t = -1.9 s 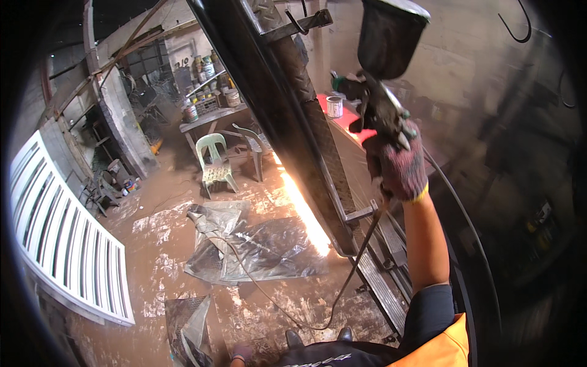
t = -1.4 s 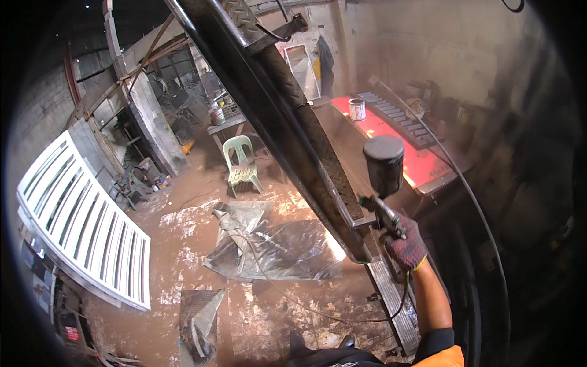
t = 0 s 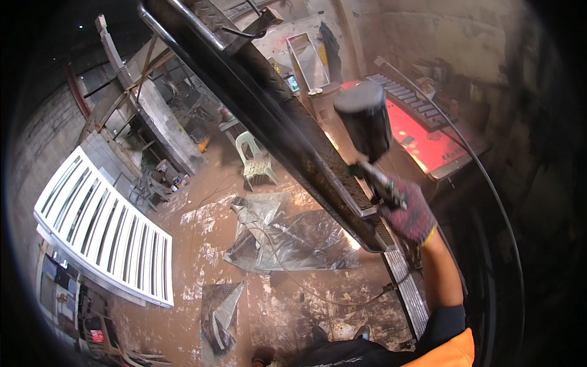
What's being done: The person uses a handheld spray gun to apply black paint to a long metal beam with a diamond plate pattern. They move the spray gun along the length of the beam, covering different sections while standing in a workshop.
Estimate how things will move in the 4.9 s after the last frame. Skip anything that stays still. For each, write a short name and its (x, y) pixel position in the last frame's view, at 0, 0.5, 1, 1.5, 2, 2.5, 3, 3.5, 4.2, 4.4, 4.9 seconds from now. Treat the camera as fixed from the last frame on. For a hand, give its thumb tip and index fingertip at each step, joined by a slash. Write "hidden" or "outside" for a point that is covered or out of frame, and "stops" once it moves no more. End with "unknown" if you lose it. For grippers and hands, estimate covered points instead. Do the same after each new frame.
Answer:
spray gun with black paint cup: (371, 154) (399, 191) (393, 229) (399, 197) (390, 226) (384, 147) (396, 196) (370, 127) (375, 208) (368, 173) (361, 233)
left hand: (271, 355)/(272, 353) (267, 360)/(268, 357) (266, 362)/(267, 358) (269, 354)/(268, 356) (273, 355)/(274, 355) (294, 362)/(291, 360) outside outside outside (314, 366)/outside outside
right hand: (381, 205)/(376, 181) (383, 235)/(386, 212) (396, 257)/(395, 243) (387, 236)/(385, 217) (397, 256)/(393, 242) (379, 192)/(379, 168) (405, 221)/(399, 207) (376, 171)/(372, 148) (385, 237)/(380, 220) (369, 209)/(366, 188) (356, 263)/(358, 247)

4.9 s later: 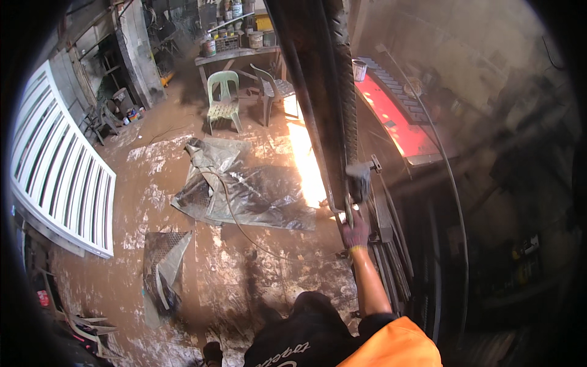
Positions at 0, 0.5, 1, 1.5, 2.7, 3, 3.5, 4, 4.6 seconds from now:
spray gun with black paint cup: (356, 191) (353, 138) (344, 157) (307, 220) (332, 220) (346, 169) (368, 184) (370, 159) (370, 181)
left hand: (222, 349)/(217, 345) (197, 328)/(194, 328) (186, 281)/(184, 283) (175, 242)/(175, 243) (186, 305)/(185, 303) (203, 311)/(203, 310) (262, 348)/(265, 350) (295, 362)/(291, 361) outside
right hand: (347, 220)/(351, 203) (335, 169)/(341, 150) (328, 185)/(334, 168) (283, 237)/(294, 227) (319, 246)/(327, 229) (335, 204)/(338, 186) (375, 214)/(371, 196) (375, 192)/(373, 174) (378, 207)/(372, 190)

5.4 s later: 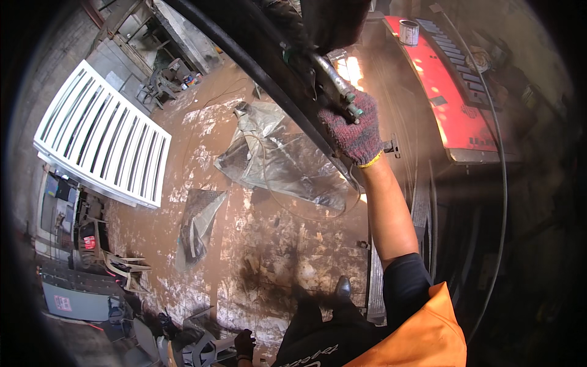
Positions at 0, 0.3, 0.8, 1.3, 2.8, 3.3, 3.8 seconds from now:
spray gun with black paint cup: (326, 55) (344, 139) (373, 197) (358, 179) (316, 219) (276, 194) (169, 200)
left hand: (247, 330)/(251, 332) (252, 332)/(255, 333) (262, 336)/(258, 331) (268, 341)/(270, 341) (208, 306)/(210, 307) (185, 234)/(187, 235) (190, 174)/(190, 179)
right hand: (321, 115)/(324, 79) (354, 182)/(350, 159) (373, 236)/(375, 216) (358, 219)/(355, 199) (292, 245)/(301, 232) (252, 207)/(260, 198) (193, 199)/(200, 195)

